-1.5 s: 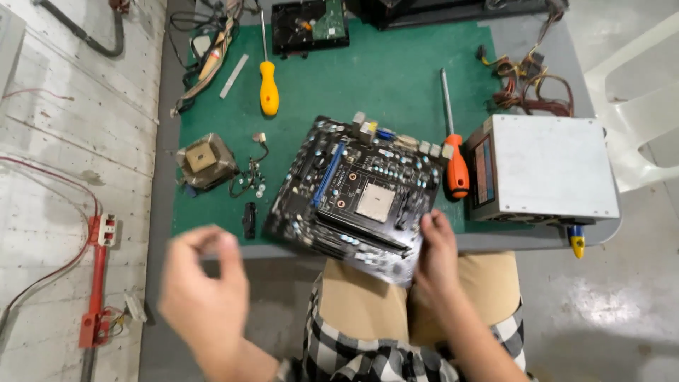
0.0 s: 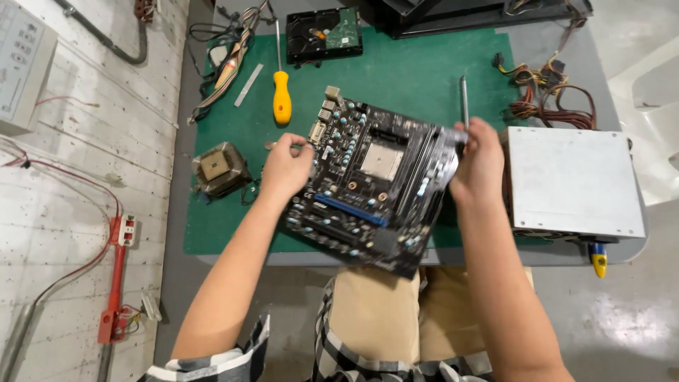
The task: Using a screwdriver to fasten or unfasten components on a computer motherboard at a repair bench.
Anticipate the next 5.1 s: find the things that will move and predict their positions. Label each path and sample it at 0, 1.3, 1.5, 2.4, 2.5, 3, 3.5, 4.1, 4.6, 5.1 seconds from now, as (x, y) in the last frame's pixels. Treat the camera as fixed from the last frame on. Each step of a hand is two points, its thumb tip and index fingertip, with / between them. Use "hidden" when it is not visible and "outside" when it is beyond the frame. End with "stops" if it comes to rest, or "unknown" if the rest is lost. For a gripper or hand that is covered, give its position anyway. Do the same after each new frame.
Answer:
left hand: (315, 148)/(311, 146) (324, 169)/(309, 156) (323, 170)/(308, 158) (303, 148)/(311, 162) (308, 142)/(311, 154) (287, 219)/(284, 203) (272, 257)/(265, 236) (262, 208)/(264, 198) (244, 215)/(236, 203) (233, 207)/(234, 198)
right hand: (474, 125)/(472, 122) (425, 126)/(435, 109) (437, 157)/(440, 135) (431, 241)/(430, 229) (430, 241)/(429, 229) (428, 242)/(429, 227) (422, 242)/(429, 221) (420, 240)/(426, 222) (424, 240)/(427, 222) (423, 232)/(435, 216)

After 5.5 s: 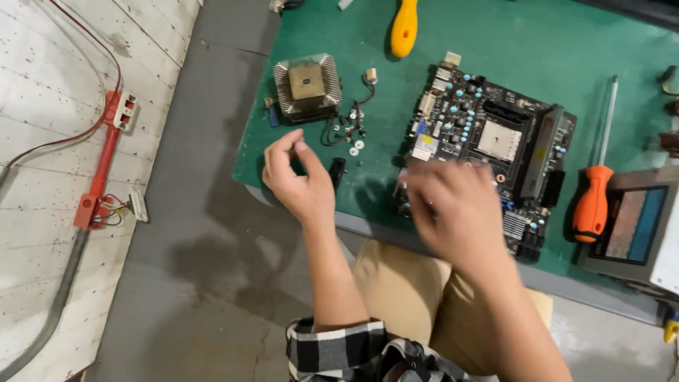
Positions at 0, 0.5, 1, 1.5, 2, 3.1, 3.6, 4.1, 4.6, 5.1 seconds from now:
left hand: (295, 142)/(301, 133) (311, 142)/(315, 133) (291, 149)/(292, 139) (294, 148)/(296, 140) (300, 152)/(305, 135) (361, 148)/(343, 123) (346, 123)/(362, 125) (326, 108)/(336, 106) (379, 131)/(370, 133) (380, 156)/(373, 154)
right hand: (415, 188)/(404, 182) (520, 231)/(510, 223) (539, 261)/(539, 248) (546, 259)/(546, 248) (554, 263)/(547, 254) (553, 262)/(548, 254) (557, 266)/(551, 260) (561, 270)/(555, 264) (557, 270)/(552, 267) (552, 269)/(546, 264)

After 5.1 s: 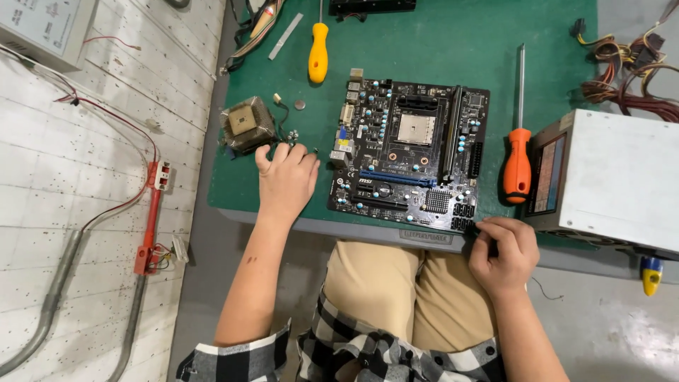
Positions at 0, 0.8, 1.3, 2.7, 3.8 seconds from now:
left hand: (317, 161)/(311, 160) (291, 135)/(291, 137) (282, 128)/(287, 139) (321, 126)/(316, 126) (313, 175)/(317, 165)

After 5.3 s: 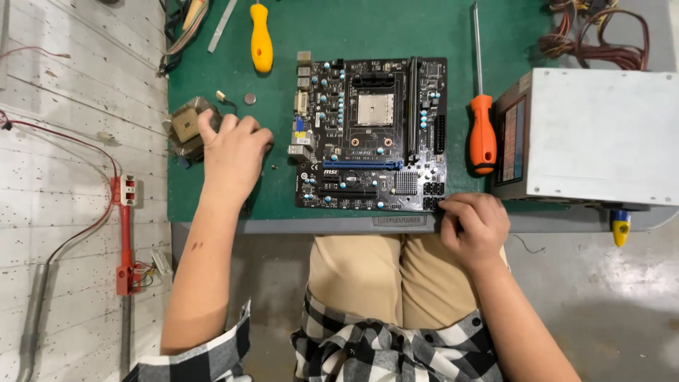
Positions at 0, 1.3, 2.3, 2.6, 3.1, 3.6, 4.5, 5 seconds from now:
black plastic cooler bracket: hidden (220, 142) (240, 152) (247, 149) (261, 163) (275, 177) hidden hidden
left hand: (266, 140)/(263, 143) (261, 160)/(261, 153) (262, 169)/(275, 164) (267, 173)/(272, 165) (275, 169)/(273, 174) (277, 177)/(277, 165) (286, 165)/(279, 170) (286, 167)/(280, 164)
right hand: (453, 207)/(442, 206) (446, 211)/(440, 208) (461, 220)/(450, 213) (462, 219)/(449, 214) (463, 219)/(450, 214) (463, 218)/(450, 213) (454, 215)/(445, 211) (442, 212)/(435, 209)

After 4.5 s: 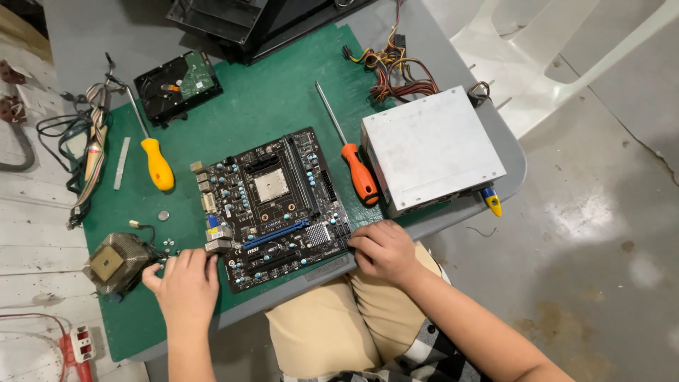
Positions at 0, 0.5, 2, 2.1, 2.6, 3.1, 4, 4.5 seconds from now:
black plastic cooler bracket: hidden hidden (244, 228) (260, 218) (268, 206) (270, 207) (258, 208) (261, 206)
left hand: (210, 258)/(206, 265) (211, 259)/(204, 259) (239, 233)/(238, 227) (250, 222)/(251, 218) (262, 213)/(262, 210) (261, 213)/(262, 211) (208, 248)/(213, 245) (237, 211)/(246, 216)
right hand: (361, 243)/(352, 242) (354, 243)/(347, 243) (357, 243)/(348, 243) (356, 243)/(347, 243) (356, 241)/(348, 245) (358, 242)/(350, 246) (355, 245)/(349, 249) (356, 253)/(357, 255)

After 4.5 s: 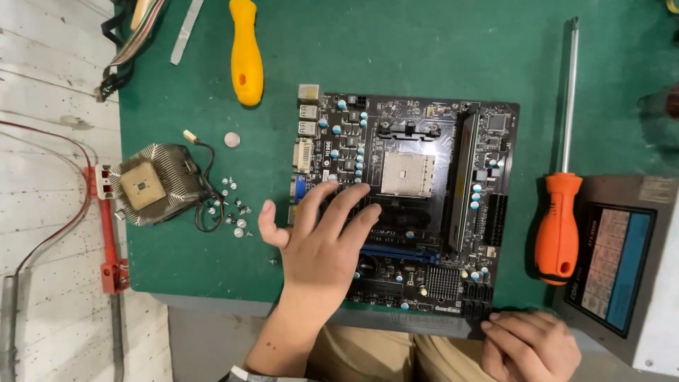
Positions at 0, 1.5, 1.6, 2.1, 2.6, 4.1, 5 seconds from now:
orange-handled screwdriver: (562, 193) (562, 193) (562, 193) (562, 193) (562, 193) outside outside
left hand: (358, 200)/(371, 219) (371, 206)/(371, 211) (372, 217)/(367, 209) (273, 276)/(265, 257) (278, 248)/(269, 245) (234, 254)/(232, 247) (399, 349)/(414, 328)
right hand: (488, 327)/(484, 326) (484, 334)/(480, 330) (485, 342)/(484, 330) (505, 322)/(489, 322) (488, 312)/(489, 309) unknown

